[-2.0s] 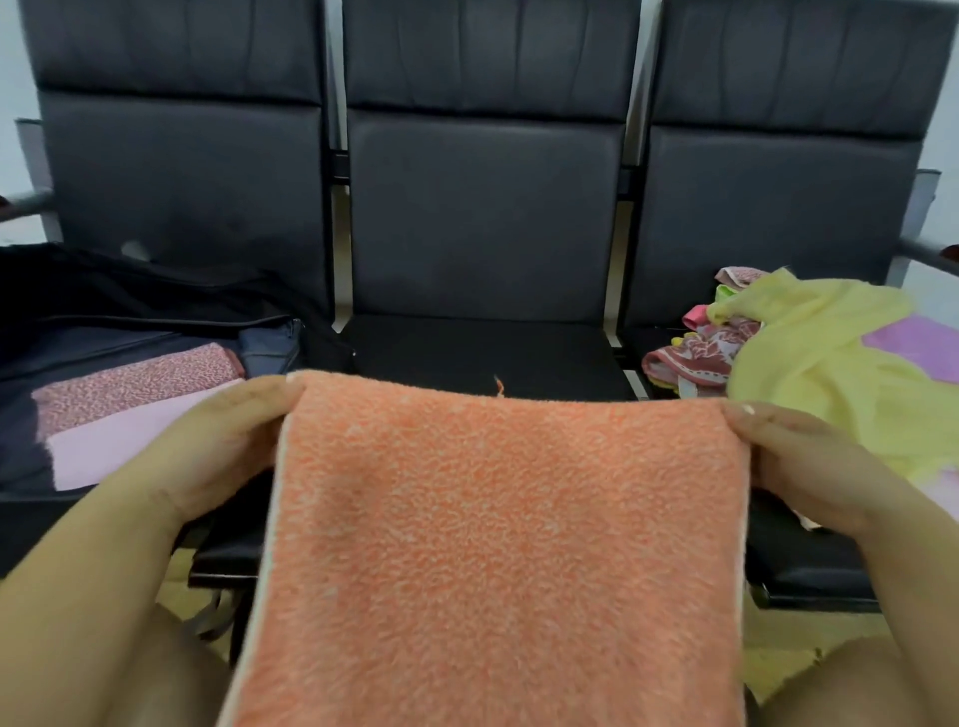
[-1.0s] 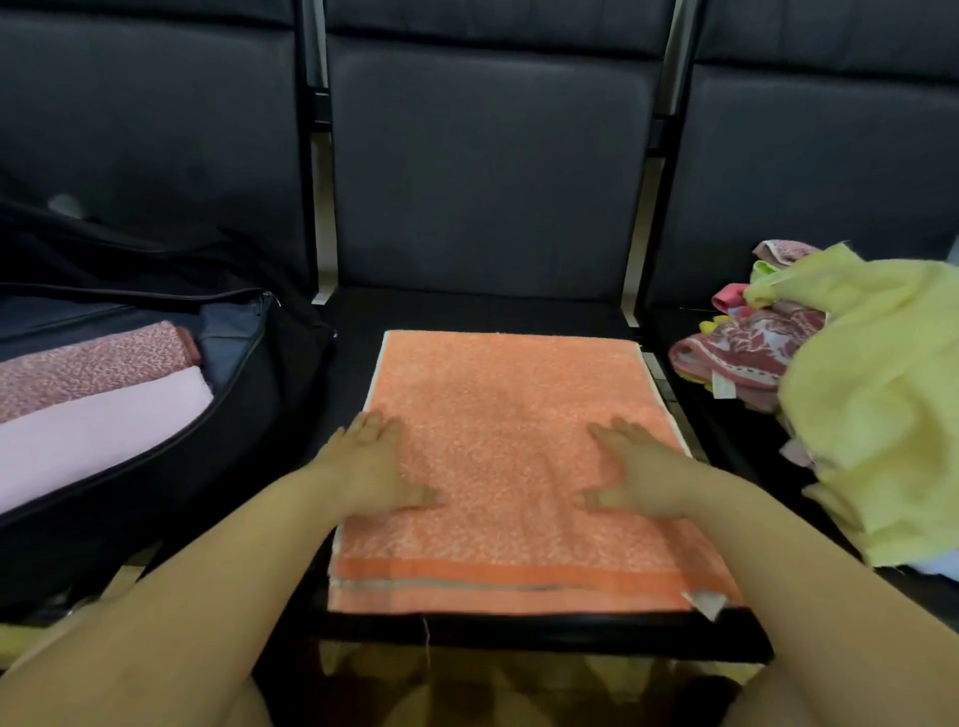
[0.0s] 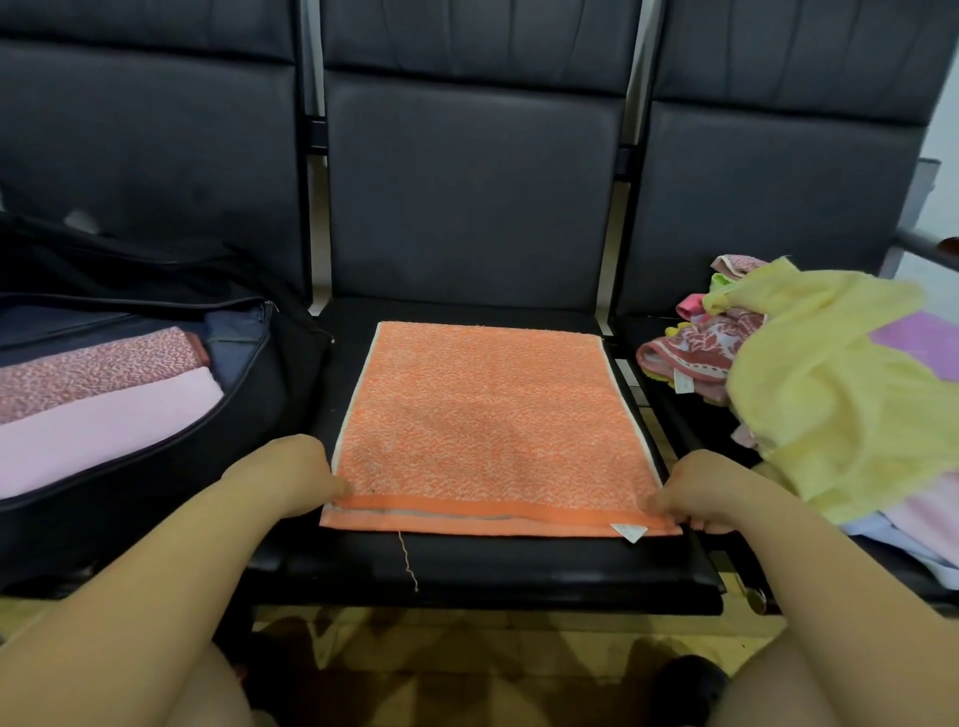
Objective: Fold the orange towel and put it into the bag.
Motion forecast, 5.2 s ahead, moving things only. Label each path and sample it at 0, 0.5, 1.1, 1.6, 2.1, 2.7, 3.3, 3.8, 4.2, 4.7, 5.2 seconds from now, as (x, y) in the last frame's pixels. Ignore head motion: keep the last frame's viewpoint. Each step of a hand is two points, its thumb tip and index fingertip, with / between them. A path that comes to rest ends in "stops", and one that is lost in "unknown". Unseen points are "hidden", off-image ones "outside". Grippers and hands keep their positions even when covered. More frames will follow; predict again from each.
orange towel: (494, 423) (500, 421) (499, 434) (538, 384) (510, 493) (505, 464) (514, 495) (506, 504) (508, 437) (510, 432) (524, 458)
left hand: (350, 486)/(321, 486) (335, 460)/(310, 480) (342, 509)/(332, 524) (224, 201)/(265, 153) (319, 344)/(328, 327) (339, 337)/(342, 313) (346, 527)/(355, 507) (398, 502)/(396, 457) (441, 468)/(415, 410) (397, 518)/(385, 490) (377, 495)/(366, 508)
right hand: (641, 507)/(671, 518) (665, 467)/(689, 475) (646, 505)/(663, 510) outside/(892, 226) (691, 339)/(675, 330) (658, 336)/(658, 328) (708, 466)/(682, 476) (594, 501)/(608, 454) (557, 446)/(588, 399) (440, 508)/(437, 470) (418, 544)/(435, 503)

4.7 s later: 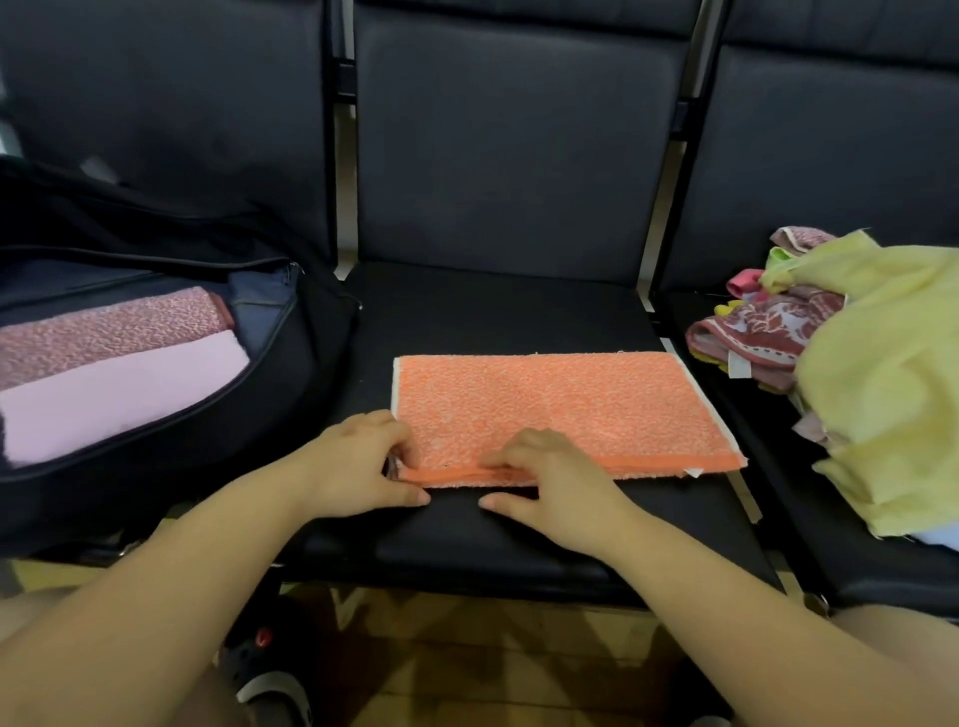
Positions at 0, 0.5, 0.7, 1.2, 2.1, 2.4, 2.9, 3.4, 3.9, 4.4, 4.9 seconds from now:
orange towel: (554, 414) (572, 444) (582, 464) (537, 469) (613, 489) (587, 482) (604, 473) (594, 459) (579, 462) (569, 463) (538, 464)
left hand: (431, 499)/(419, 470) (412, 476)/(399, 488) (432, 487)/(416, 502) (440, 399)/(428, 389) (554, 479)/(527, 478) (525, 464)/(497, 469) (578, 515)/(573, 457) (559, 537)/(564, 448) (523, 430)/(510, 434) (539, 419)/(485, 409) (523, 383)/(469, 419)
right hand: (477, 491)/(473, 450) (456, 530)/(472, 486) (434, 553)/(469, 530) (577, 500)/(551, 470) (671, 447)/(669, 453) (656, 450)/(661, 451) (649, 423)/(666, 362) (614, 565)/(580, 463) (629, 511)/(631, 446) (629, 418)/(636, 410) (603, 428)/(590, 423)

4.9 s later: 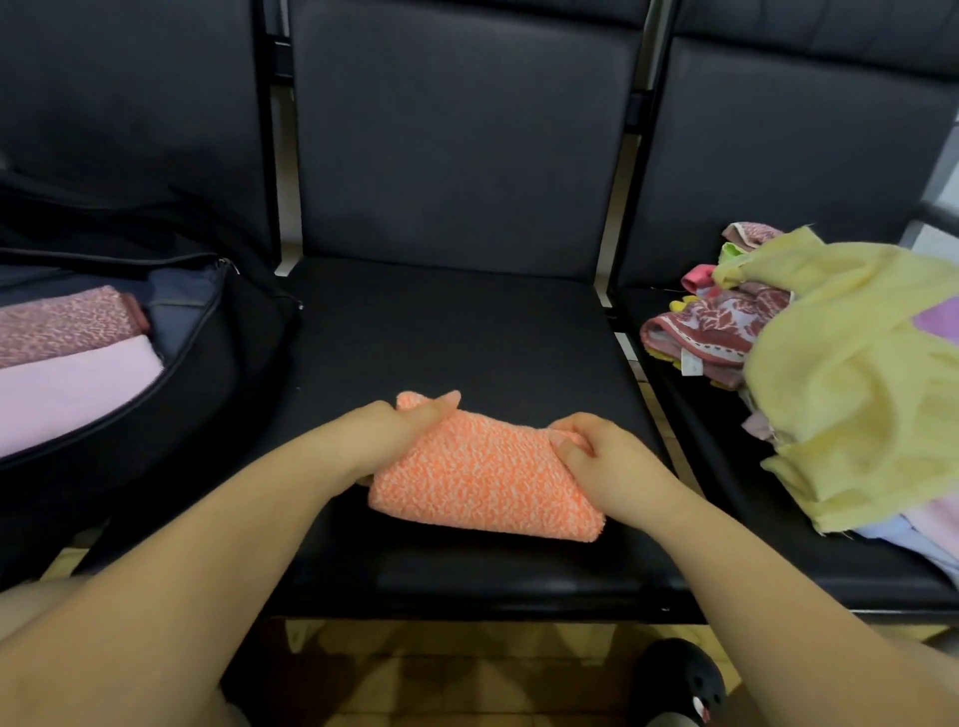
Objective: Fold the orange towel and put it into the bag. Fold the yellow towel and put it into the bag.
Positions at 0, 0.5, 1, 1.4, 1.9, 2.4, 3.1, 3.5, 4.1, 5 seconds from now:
orange towel: (487, 472) (461, 428) (230, 372) (64, 314) outside (20, 303) outside (15, 290) stops
yellow towel: (854, 372) (854, 372) hidden hidden hidden hidden hidden hidden hidden (835, 344)
left hand: (467, 389)/(416, 425) (418, 375)/(404, 310) (55, 273)/(69, 259) outside outside outside outside outside (98, 274)/(79, 240) (860, 348)/(847, 317)
right hand: (554, 433)/(541, 427) (394, 472)/(436, 342) (171, 406)/(218, 361) (33, 253)/(62, 221) outside (17, 253)/(20, 231) outside outside/(20, 274) (200, 329)/(205, 266) (876, 342)/(913, 326)

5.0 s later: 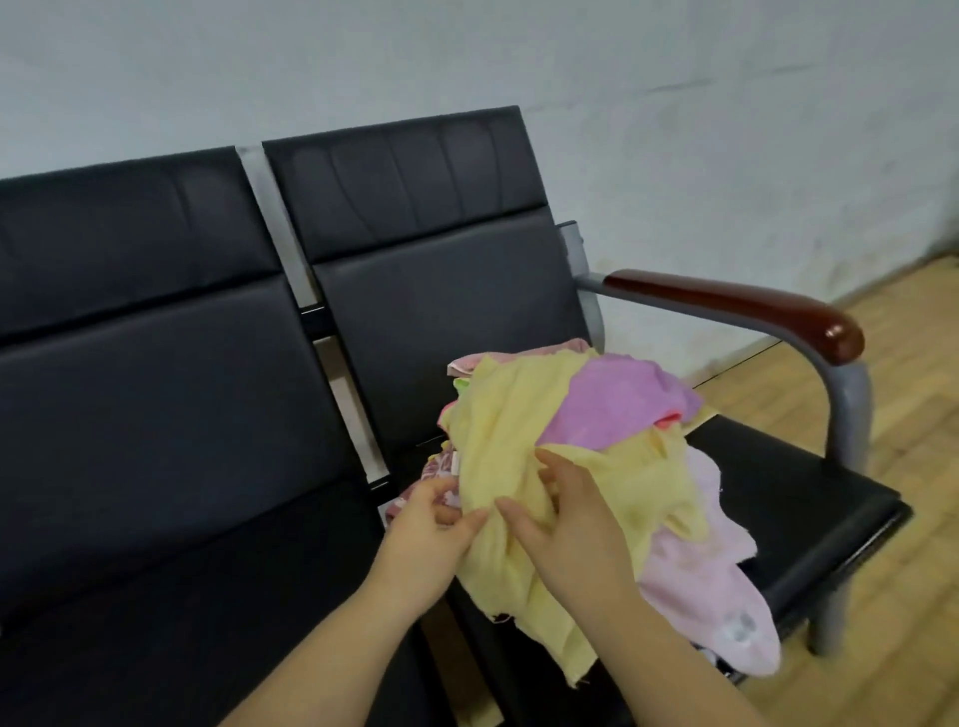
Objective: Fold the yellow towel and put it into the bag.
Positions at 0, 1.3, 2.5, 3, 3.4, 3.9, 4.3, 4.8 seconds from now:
yellow towel: (532, 457) outside outside outside outside outside outside outside
left hand: (489, 506)/(470, 481) outside outside outside outside outside outside (143, 693)/(102, 657)
right hand: (496, 495)/(532, 451) outside/(249, 699) outside outside outside (290, 627)/(309, 575) (277, 695)/(307, 590) (307, 584)/(333, 531)

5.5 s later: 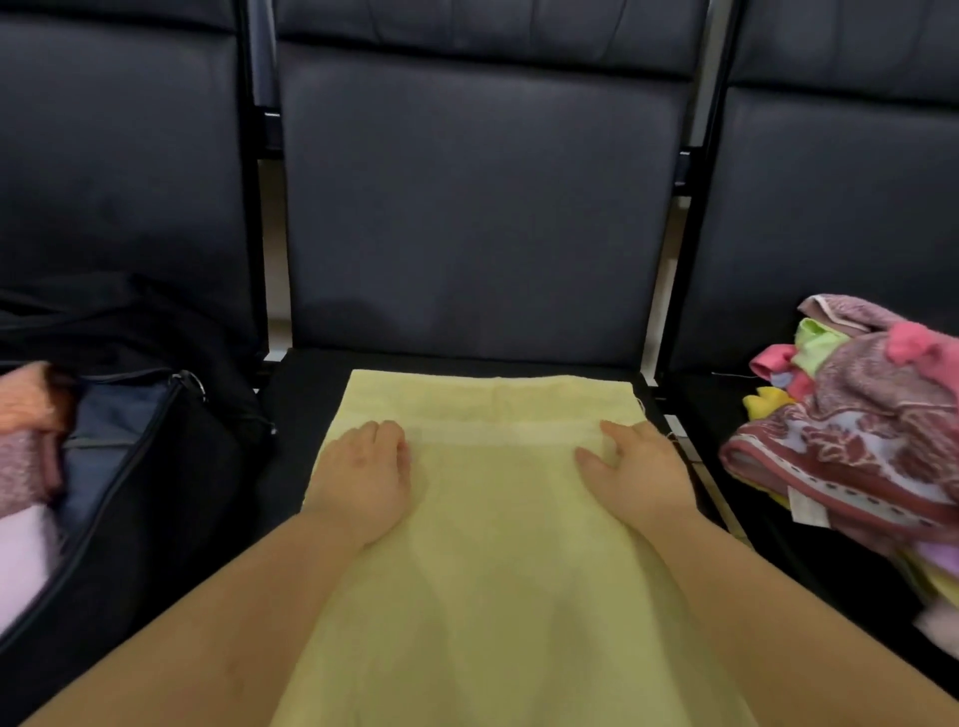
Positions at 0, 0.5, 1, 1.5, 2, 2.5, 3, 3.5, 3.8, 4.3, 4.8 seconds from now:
yellow towel: (502, 570) (525, 708) outside outside outside outside outside outside (532, 726) (516, 681) (526, 712)
left hand: (402, 437)/(400, 436) (298, 660)/(296, 586) outside outside/(268, 692) outside outside (196, 644)/(187, 715) (353, 559)/(329, 472) outside/(346, 592) (314, 669)/(266, 619) outside
right hand: (581, 442)/(606, 413) (717, 626)/(720, 577) outside outside/(826, 711) outside unknown

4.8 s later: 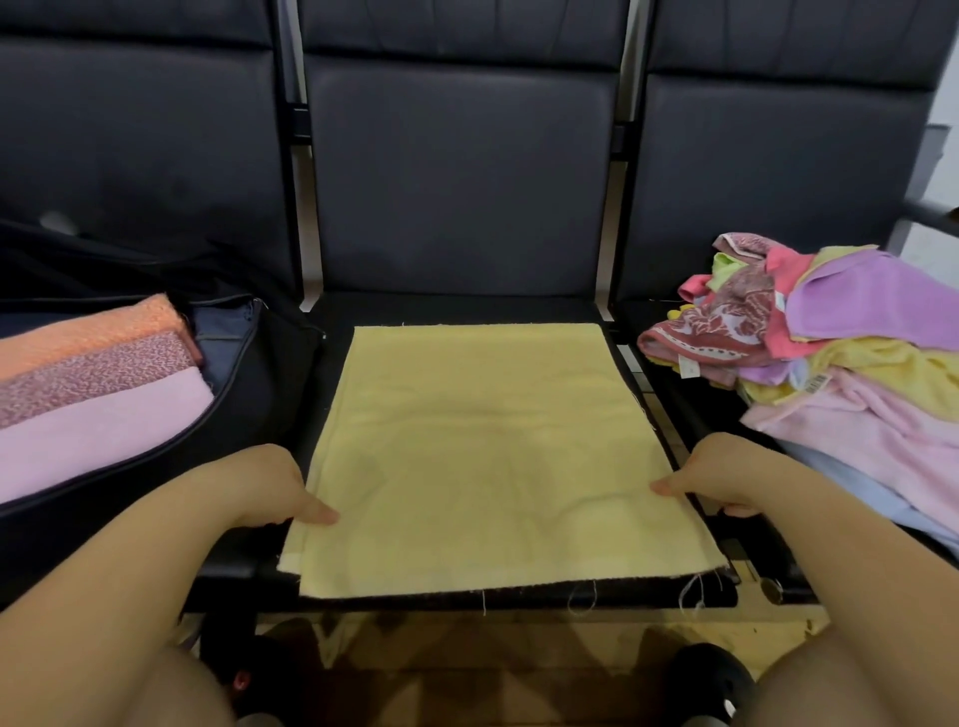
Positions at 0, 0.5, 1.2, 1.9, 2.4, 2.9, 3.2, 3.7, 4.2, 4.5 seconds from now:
yellow towel: (494, 453) (492, 460) (490, 449) (486, 447) (499, 408) (519, 408) (497, 473) (494, 461) (497, 482) (505, 522)
left hand: (342, 514)/(300, 520) (353, 554)/(299, 569) (319, 530)/(300, 543) (308, 505)/(294, 540) (229, 289)/(264, 278) (231, 168)/(258, 162) (304, 325)/(321, 317) (310, 296)/(335, 292) (295, 359)/(323, 357) (304, 551)/(321, 546)
right hand: (649, 492)/(688, 487) (675, 549)/(703, 548) (659, 486)/(686, 496) (651, 494)/(674, 506) (748, 298)/(734, 317) (776, 173)/(769, 179) (679, 316)/(673, 311) (657, 301)/(649, 286) (712, 338)/(699, 325) (715, 451)/(698, 451)

